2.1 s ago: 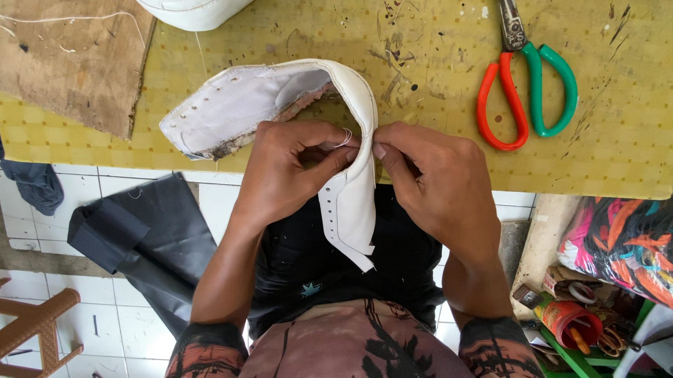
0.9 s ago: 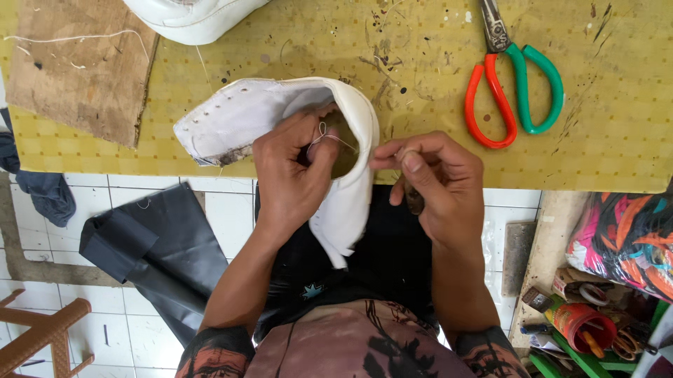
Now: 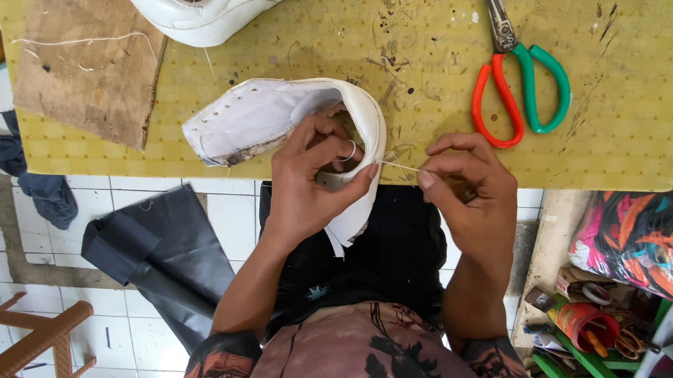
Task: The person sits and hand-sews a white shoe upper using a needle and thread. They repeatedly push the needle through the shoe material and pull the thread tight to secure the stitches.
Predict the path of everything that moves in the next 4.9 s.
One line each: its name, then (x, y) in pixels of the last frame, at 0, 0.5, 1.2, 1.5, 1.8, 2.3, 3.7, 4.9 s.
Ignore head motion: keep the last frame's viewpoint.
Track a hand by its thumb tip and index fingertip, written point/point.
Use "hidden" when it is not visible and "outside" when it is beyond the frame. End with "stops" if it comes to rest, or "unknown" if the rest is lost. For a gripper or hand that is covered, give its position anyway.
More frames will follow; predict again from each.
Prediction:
white shoe upper: (347, 102) (351, 102) (353, 104) (357, 102) (362, 105) (360, 109) (360, 111) (350, 117)
white sewing thread: (397, 165) (390, 164) (390, 154) (459, 149) (474, 159) (464, 158) (456, 165) (443, 176)
sewing awl needle with brown handle: (463, 193) (441, 190) (507, 208) (534, 216) (482, 198) (398, 169) (398, 179) (403, 192)
left hand: (374, 163)/(356, 160) (375, 167)/(361, 162) (368, 169)/(362, 165) (367, 169)/(364, 164) (375, 172)/(366, 163) (323, 170)/(301, 195) (364, 159)/(358, 173) (361, 185)/(350, 171)
right hand: (421, 171)/(422, 175) (411, 167)/(409, 171) (400, 195)/(387, 167) (518, 184)/(550, 142) (537, 188)/(556, 169) (376, 173)/(393, 167) (391, 169)/(387, 164) (392, 183)/(383, 166)

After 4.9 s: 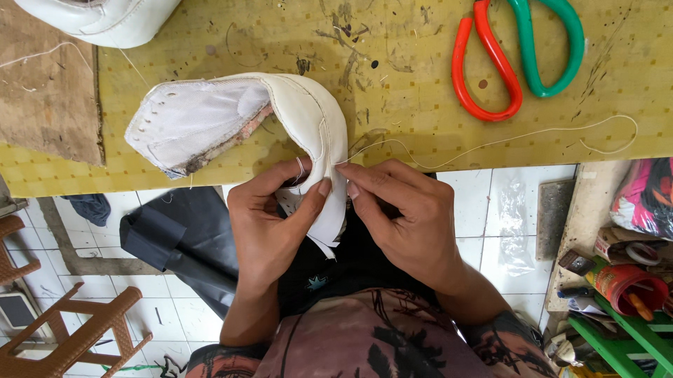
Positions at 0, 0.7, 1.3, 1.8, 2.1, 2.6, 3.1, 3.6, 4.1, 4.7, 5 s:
white sewing thread: (421, 165) (421, 165) (425, 166) (440, 165) (450, 158) (350, 143) (454, 164) (459, 161) (386, 157) (383, 148) (396, 134)
sewing awl needle with brown handle: (368, 192) (369, 193) (370, 193) (362, 193) (356, 190) (364, 179) (370, 181) (372, 181) (373, 216) hidden hidden
left hand: (326, 184)/(313, 169) (329, 178)/(315, 172) (331, 177)/(315, 176) (327, 177)/(317, 172) (323, 177)/(318, 169) (289, 185)/(286, 185) (323, 163)/(320, 175) (314, 170)/(315, 180) (328, 186)/(278, 189) (331, 180)/(282, 189) (326, 179)/(273, 203)
right hand: (355, 181)/(341, 164) (357, 179)/(340, 164) (359, 180)/(340, 165) (354, 176)/(332, 169) (340, 167)/(329, 175) (342, 172)/(331, 174) (346, 175)/(344, 177) (345, 168)/(342, 168) (368, 198)/(367, 198) (373, 192)/(372, 176) (427, 169)/(437, 118)

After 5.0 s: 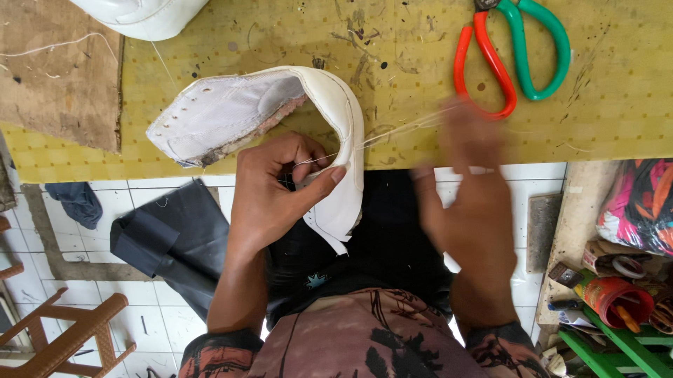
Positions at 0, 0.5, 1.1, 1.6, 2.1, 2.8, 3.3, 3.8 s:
white sewing thread: (405, 127) (441, 128) (432, 136) (435, 135) (456, 129) (430, 135) stops
sewing awl needle with brown handle: hidden hidden (380, 178) (381, 176) (407, 189) (385, 189) stops
left hand: (339, 167)/(289, 187) (327, 157)/(300, 183) (335, 155)/(338, 156) (340, 154)/(339, 166) (339, 156)/(338, 153) (343, 177)/(332, 158) (343, 178)/(330, 161) (342, 172)/(328, 164)
right hand: (431, 163)/(443, 113) (347, 170)/(371, 131) (357, 165)/(360, 158) (362, 159)/(359, 164) (383, 165)/(386, 139) (367, 177)/(357, 158) (368, 171)/(355, 156) (366, 170)/(352, 157)

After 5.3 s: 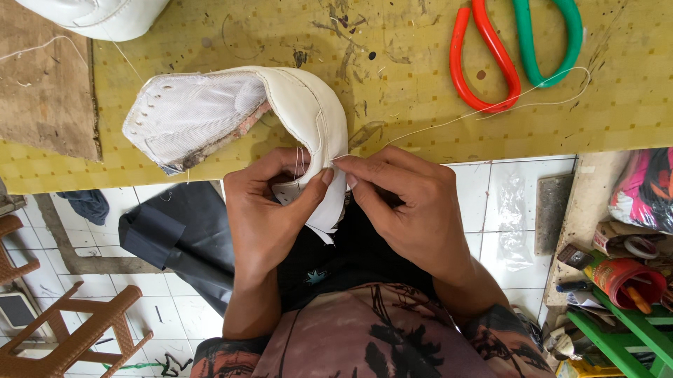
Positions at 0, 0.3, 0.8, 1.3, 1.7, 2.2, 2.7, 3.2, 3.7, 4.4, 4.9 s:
white sewing thread: (426, 129) (427, 129) (425, 128) (414, 134) (433, 134) (430, 139) (406, 143) (363, 155) (358, 173) (397, 142) (401, 137)
sewing awl needle with brown handle: (376, 189) (377, 190) (374, 188) (356, 179) (367, 177) (364, 176) (362, 179) (417, 176) (396, 200) hidden hidden
left hand: (328, 172)/(317, 166) (328, 170)/(318, 168) (327, 170)/(314, 170) (323, 171)/(315, 165) (293, 176)/(293, 175) (314, 151)/(314, 164) (309, 169)/(313, 166) (296, 162)/(297, 175) (321, 168)/(268, 177) (321, 161)/(272, 190) (305, 160)/(263, 197)
right hand: (354, 171)/(336, 160) (353, 171)/(337, 161) (353, 171)/(336, 164) (335, 169)/(327, 172) (339, 169)/(329, 172) (339, 173)/(339, 175) (338, 173)/(338, 174) (388, 152)/(381, 160) (366, 179)/(358, 180) (361, 192)/(345, 163) (550, 116)/(568, 86)

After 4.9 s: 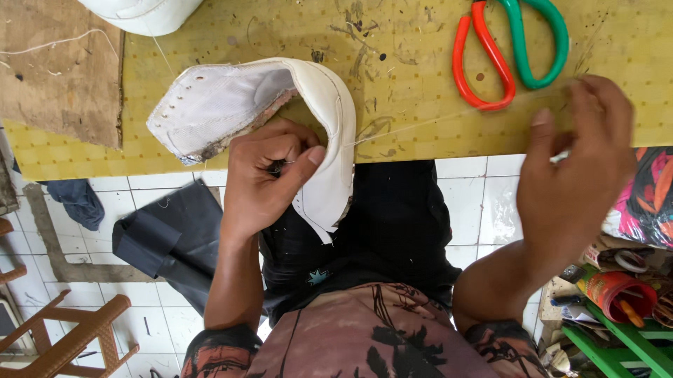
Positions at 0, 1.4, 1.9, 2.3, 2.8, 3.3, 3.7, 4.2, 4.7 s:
white sewing thread: (410, 127) (429, 129) (426, 133) (409, 135) (424, 132) stops
sewing awl needle with brown handle: hidden (373, 177) (373, 178) (376, 185) (380, 193) (381, 188) stops
left hand: (322, 147)/(282, 179) (319, 158)/(332, 154) (312, 158)/(328, 155) (269, 142)/(253, 141) (333, 173)/(324, 154) (336, 173)/(324, 156) (335, 172)/(323, 158) (336, 170)/(326, 161) (339, 168)/(325, 165)
right hand: (542, 112)/(557, 85) (344, 158)/(342, 159) (345, 159)/(343, 160) (452, 159)/(424, 140) (367, 181)/(349, 162) (366, 171)/(351, 156) stops

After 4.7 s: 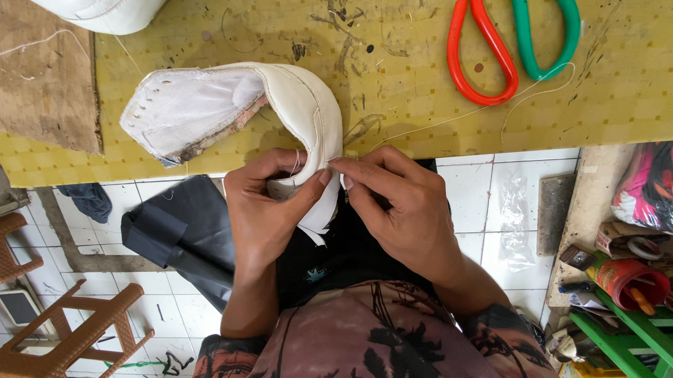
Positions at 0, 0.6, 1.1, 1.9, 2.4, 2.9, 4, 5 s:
white shoe upper: (293, 99) (302, 107) (299, 130) (279, 83) (298, 75) (299, 77) (288, 70) (294, 55)
white sewing thread: (421, 129) (415, 140) (299, 185) (189, 175) (184, 113) (243, 179) (268, 124) (295, 105)
sewing awl needle with brown handle: (368, 191) (367, 198) (350, 203) (341, 157) (350, 142) (347, 145) (344, 133) (348, 124)
left hand: (326, 171)/(311, 168) (326, 179)/(316, 178) (322, 202)/(313, 193) (144, 205)/(164, 173) (72, 145)/(108, 138) (139, 182)/(130, 172) (286, 131)/(305, 120) (299, 96)/(311, 102)
right hand: (353, 175)/(334, 160) (351, 185)/(330, 176) (331, 200)/(329, 199) (338, 169)/(329, 167) (347, 152)/(344, 154) (344, 148)/(339, 150) (331, 133)/(342, 143) (337, 126)/(336, 130)

